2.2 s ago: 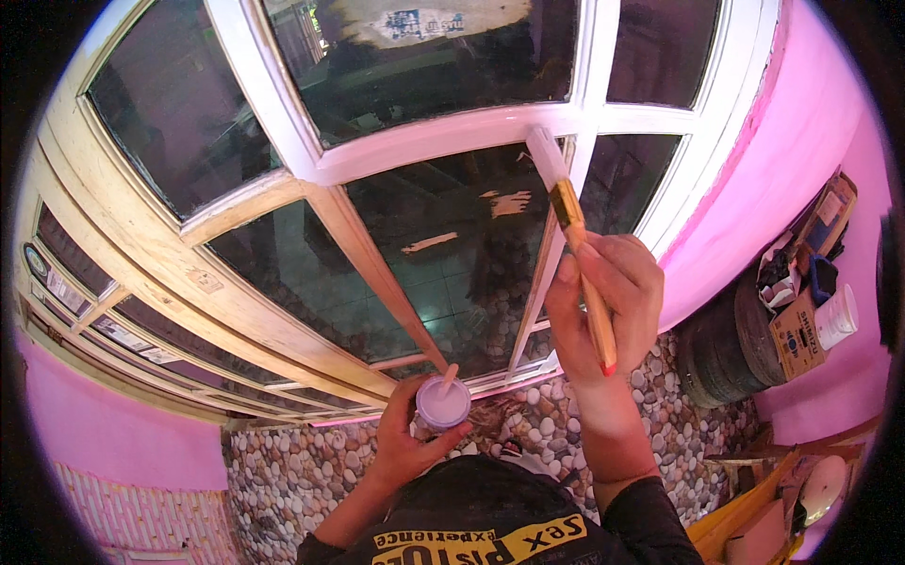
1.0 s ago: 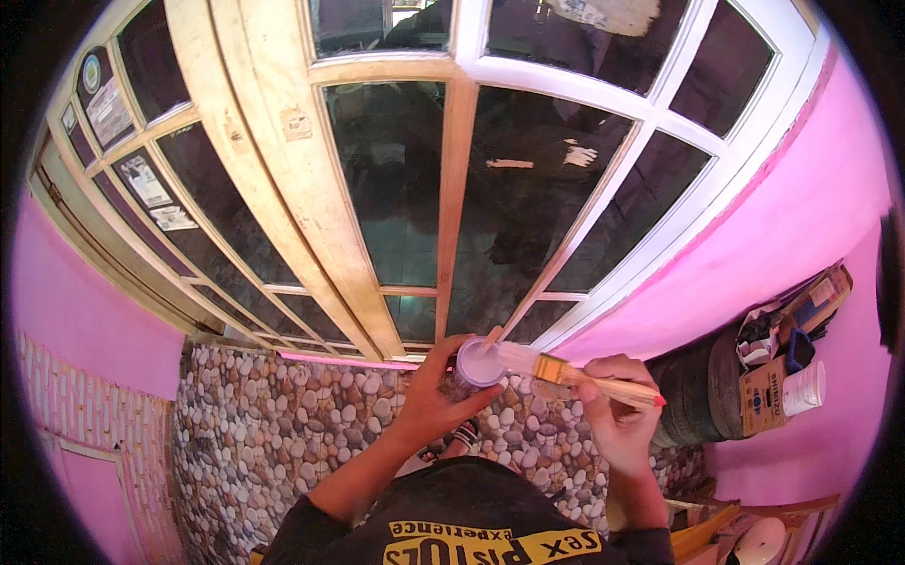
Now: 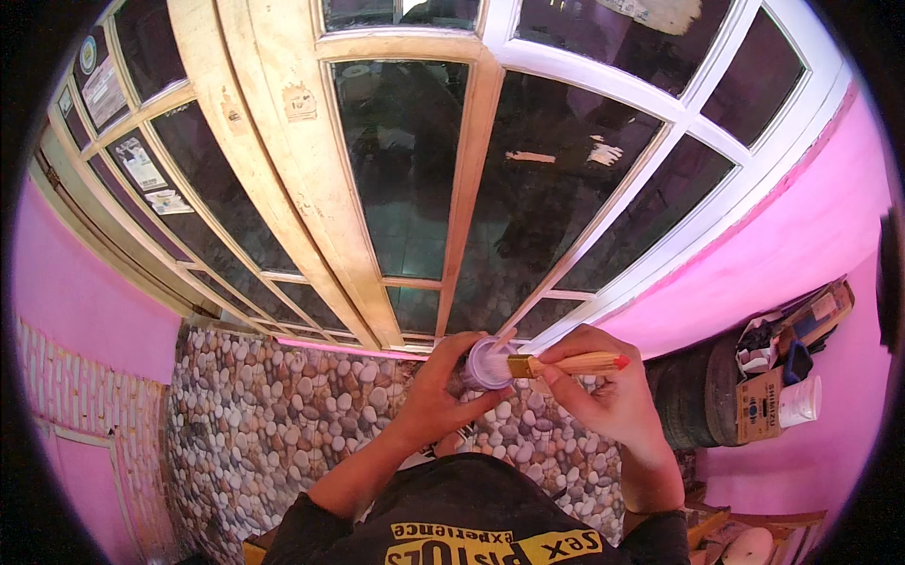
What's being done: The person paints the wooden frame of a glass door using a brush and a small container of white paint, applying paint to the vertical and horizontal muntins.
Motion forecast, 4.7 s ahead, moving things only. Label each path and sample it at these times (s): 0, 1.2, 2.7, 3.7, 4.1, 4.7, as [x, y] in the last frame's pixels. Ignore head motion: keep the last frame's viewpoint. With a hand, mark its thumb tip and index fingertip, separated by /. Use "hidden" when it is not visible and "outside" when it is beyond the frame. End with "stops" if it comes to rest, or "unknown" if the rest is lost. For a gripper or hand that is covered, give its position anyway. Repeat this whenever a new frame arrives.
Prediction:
wooden-handled paintbrush: [549, 366] [590, 285] [679, 211] [659, 217] [660, 215] [649, 236]
small paint cup with stir stick: [488, 366] [511, 283] [500, 302] [488, 301] stops
left hand: [506, 397]/[486, 337] [516, 315]/[518, 257] [501, 333]/[506, 279] [492, 333]/[491, 278] stops
right hand: [549, 373]/[552, 361] [602, 285]/[602, 279] [671, 223]/[689, 217] [650, 228]/[665, 215] [653, 226]/[666, 216] [641, 248]/[655, 234]

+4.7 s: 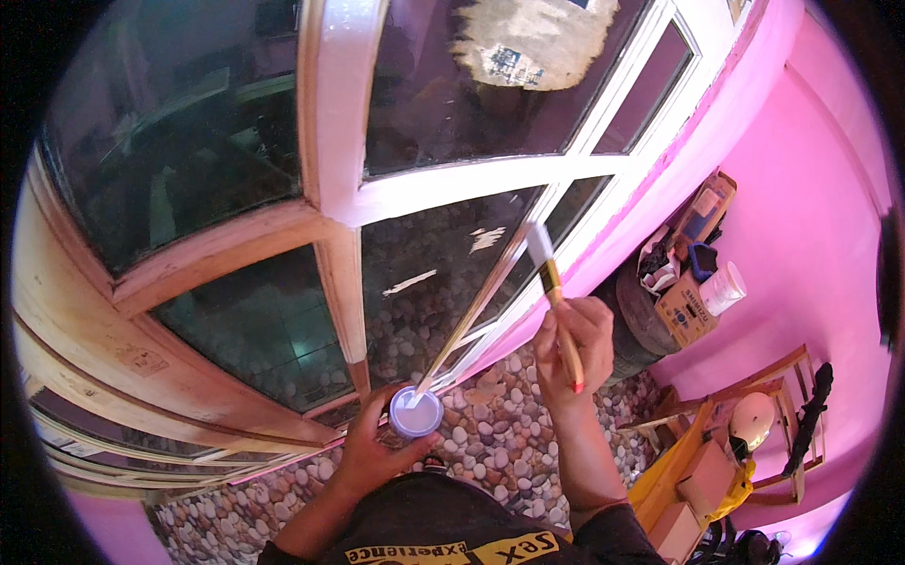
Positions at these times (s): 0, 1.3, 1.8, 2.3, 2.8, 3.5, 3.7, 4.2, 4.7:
wooden-handled paintbrush: [556, 301] [550, 297] [543, 379] [486, 397] [485, 394] [520, 372] [528, 372] [532, 363] [607, 293]
small paint cup with stir stick: [414, 414] [418, 416] [425, 402] [433, 403] [440, 397] [448, 389] [454, 384] [456, 377] [450, 391]
left hand: [439, 442]/[405, 390] [438, 443]/[410, 391] [443, 429]/[417, 379] [450, 428]/[428, 377] unknown
right hand: [549, 311]/[564, 302] [541, 307]/[558, 301] [552, 377]/[562, 363] [489, 407]/[487, 389] [490, 399]/[489, 386] [541, 357]/[538, 361] [548, 357]/[545, 365] [561, 350]/[551, 356] [613, 309]/[621, 300]

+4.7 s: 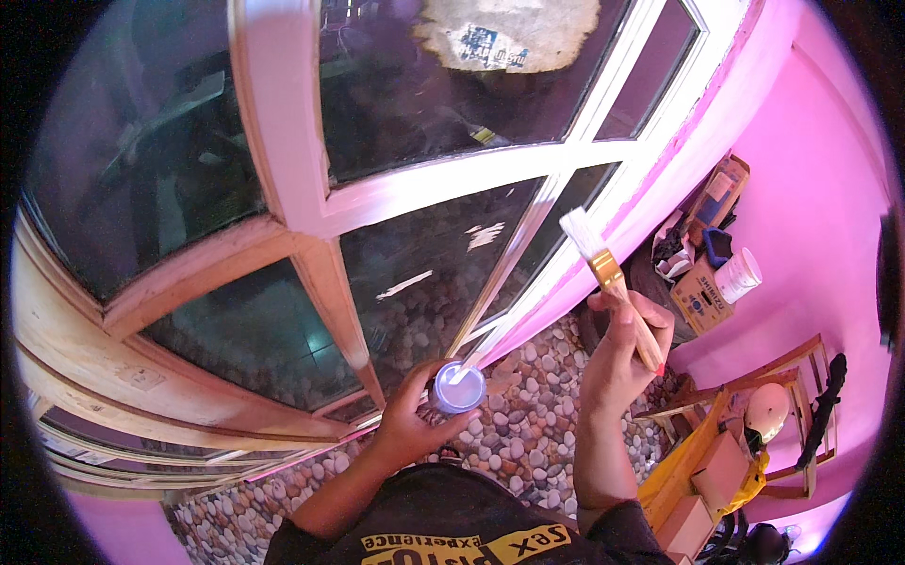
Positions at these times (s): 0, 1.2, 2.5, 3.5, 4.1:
wooden-handled paintbrush: [617, 290] [554, 300] [539, 313] [522, 342] [510, 413]
small paint cup with stir stick: [457, 390] [441, 406] [432, 416] [431, 410] [447, 399]
left hand: [474, 416]/[452, 365] [460, 432]/[434, 381] [453, 442]/[425, 391] [450, 438]/[425, 388] [462, 426]/[438, 373]
right hand: [623, 307]/[632, 297] [547, 309]/[562, 309] [531, 325]/[546, 321] [521, 352]/[528, 344] [521, 424]/[516, 411]

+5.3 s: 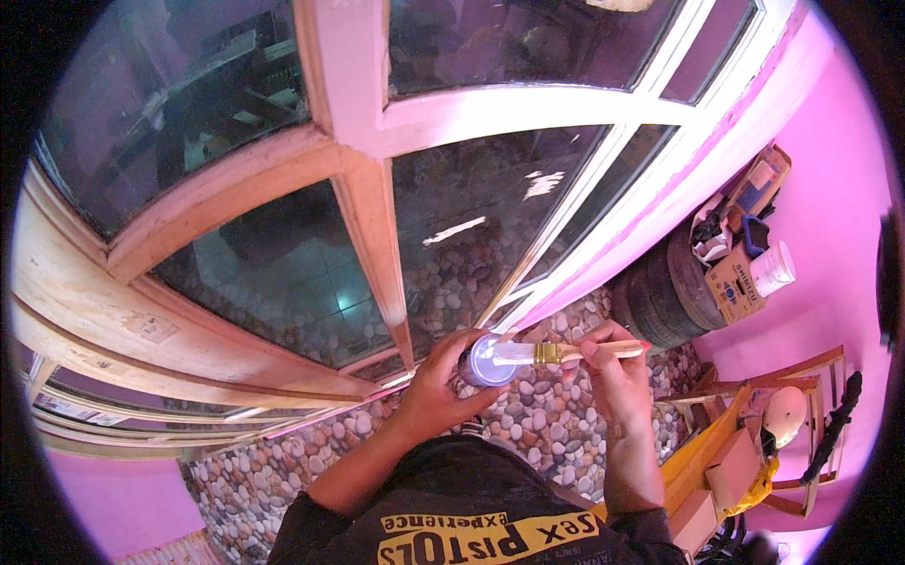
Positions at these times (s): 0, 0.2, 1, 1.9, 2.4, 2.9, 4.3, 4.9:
wooden-handled paintbrush: [570, 352] [567, 352] [596, 326] [578, 293] [557, 307] [547, 307] [534, 322] [547, 309]
small paint cup with stir stick: [489, 362] [492, 359] [497, 354] [473, 372] [466, 376] hidden [462, 375] [462, 373]
left hand: [502, 390]/[484, 332] [505, 388]/[487, 329] [509, 382]/[490, 326] [490, 402]/[462, 346] [487, 406]/[459, 351] unknown
right hand: [584, 343]/[583, 345] [590, 336]/[587, 346] [621, 325]/[609, 327] [575, 302]/[586, 296] [555, 318]/[564, 308] [547, 317]/[554, 308] [534, 331]/[540, 323] [544, 321]/[552, 312]

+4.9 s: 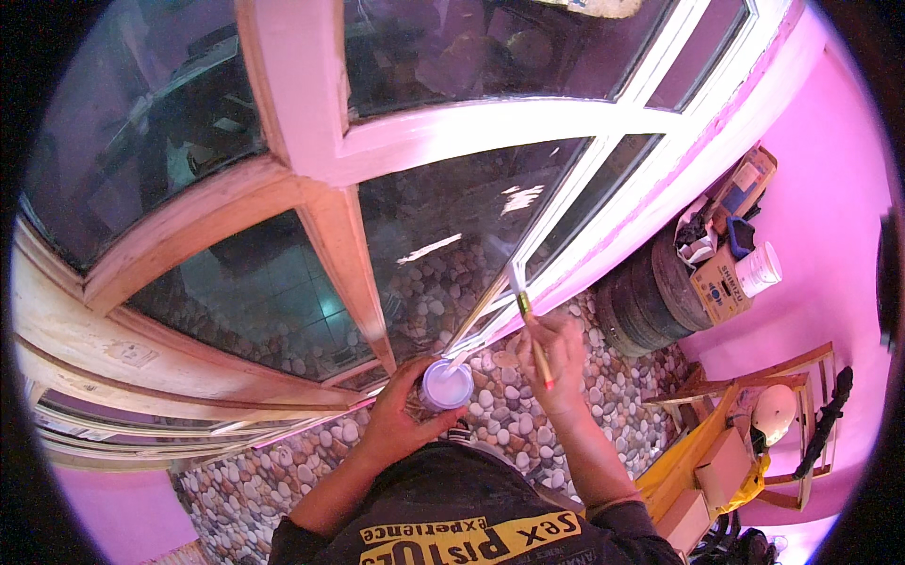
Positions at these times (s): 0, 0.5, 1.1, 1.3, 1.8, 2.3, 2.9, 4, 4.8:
wooden-handled paintbrush: [530, 321] [554, 322] [600, 331] [601, 343] [609, 367] [590, 394] [598, 369] [564, 335] [586, 297]
small paint cup with stir stick: [445, 386] [444, 391] [450, 392] [457, 391] [482, 383] [513, 389] [517, 383] [491, 370] [470, 369]
left hand: [464, 417]/[436, 362] [466, 423]/[439, 364] [467, 420]/[440, 371] [476, 415]/[448, 366] [504, 409]/[470, 358] [536, 414]/[503, 363] [538, 407]/[508, 359] [517, 394]/[475, 346] [497, 394]/[458, 344]
right hand: [528, 332]/[535, 324] [550, 328]/[561, 325] [605, 338]/[611, 328] [613, 351]/[612, 340] [623, 369]/[623, 360] [590, 402]/[591, 386] [596, 375]/[595, 363] [587, 312]/[567, 324] [618, 296]/[594, 288]

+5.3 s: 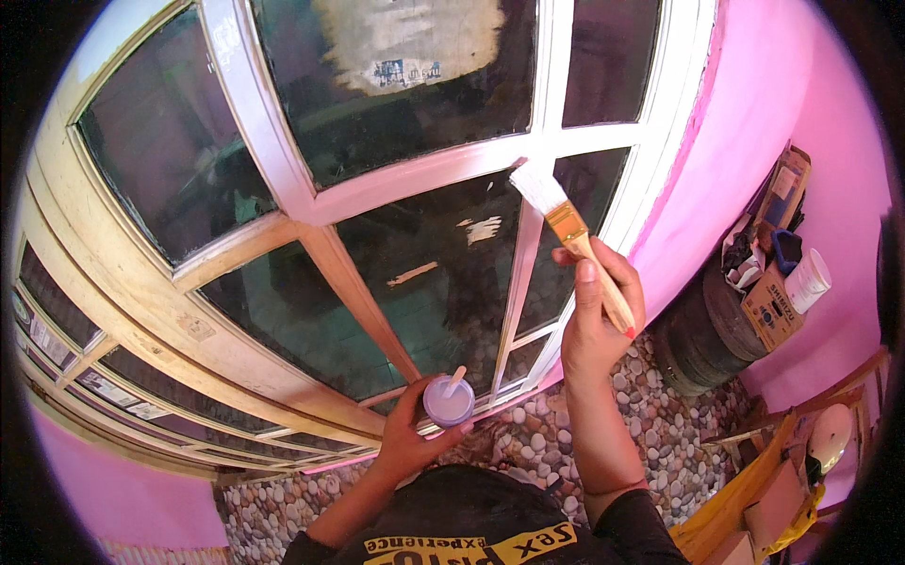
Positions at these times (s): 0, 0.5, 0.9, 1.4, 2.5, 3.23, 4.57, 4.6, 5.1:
wooden-handled paintbrush: [578, 243] [587, 236] [572, 236] [576, 238] [570, 248] [575, 248] [544, 257] [549, 253] [545, 248]
right hand: [586, 263]/[595, 239] [580, 253]/[593, 235] [563, 255]/[580, 237] [567, 254]/[587, 236] [560, 265]/[580, 250] [567, 262]/[587, 246] [534, 267]/[555, 257] [537, 263]/[557, 253] [533, 258]/[553, 250]

